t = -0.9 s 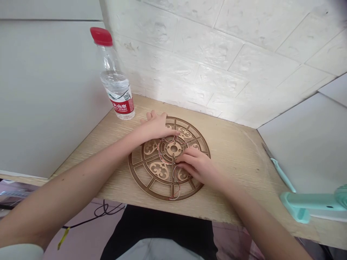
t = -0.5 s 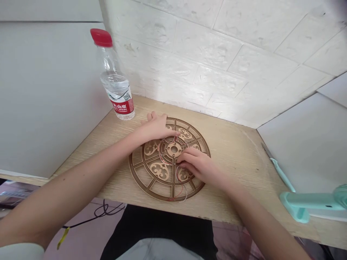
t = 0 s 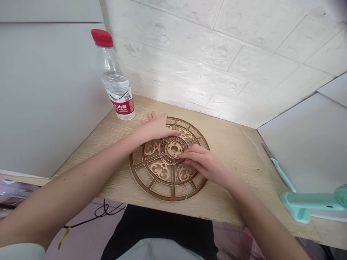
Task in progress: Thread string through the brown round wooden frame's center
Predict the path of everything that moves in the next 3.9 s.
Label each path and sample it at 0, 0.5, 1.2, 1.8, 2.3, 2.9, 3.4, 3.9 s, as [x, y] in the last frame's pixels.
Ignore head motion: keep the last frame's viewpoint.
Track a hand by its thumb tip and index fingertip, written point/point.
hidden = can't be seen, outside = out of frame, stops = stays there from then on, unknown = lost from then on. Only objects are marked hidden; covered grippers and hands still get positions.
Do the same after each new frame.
brown round wooden frame: [174, 150] [174, 150] [174, 150] [174, 150] [174, 150] [174, 150] [174, 150] [181, 154]
thin pale pink string: [172, 163] [173, 164] [172, 164] [171, 162] [170, 158] [166, 154] [166, 153] [170, 155]
left hand: [183, 134]/[167, 118] [182, 135]/[167, 118] [183, 135]/[167, 119] [184, 135]/[167, 119] [184, 136]/[168, 119] [185, 135]/[169, 119] [186, 134]/[170, 118] [188, 126]/[176, 115]
right hand: [188, 160]/[178, 158] [190, 159]/[188, 162] [189, 160]/[186, 163] [184, 157]/[185, 160] [183, 153]/[181, 154] [179, 160]/[176, 157] [174, 161]/[179, 160] [174, 158]/[183, 161]

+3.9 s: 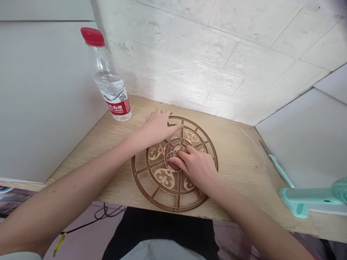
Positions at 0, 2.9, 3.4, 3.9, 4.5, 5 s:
brown round wooden frame: [178, 155] [186, 137] [190, 132] [190, 135] [186, 136] [191, 148]
thin pale pink string: [168, 155] hidden hidden hidden [179, 134] [191, 140]
right hand: [171, 158]/[181, 161] [222, 121]/[217, 126] [226, 121]/[221, 126] [230, 122]/[226, 124] [192, 144]/[190, 142] [206, 134]/[205, 139]

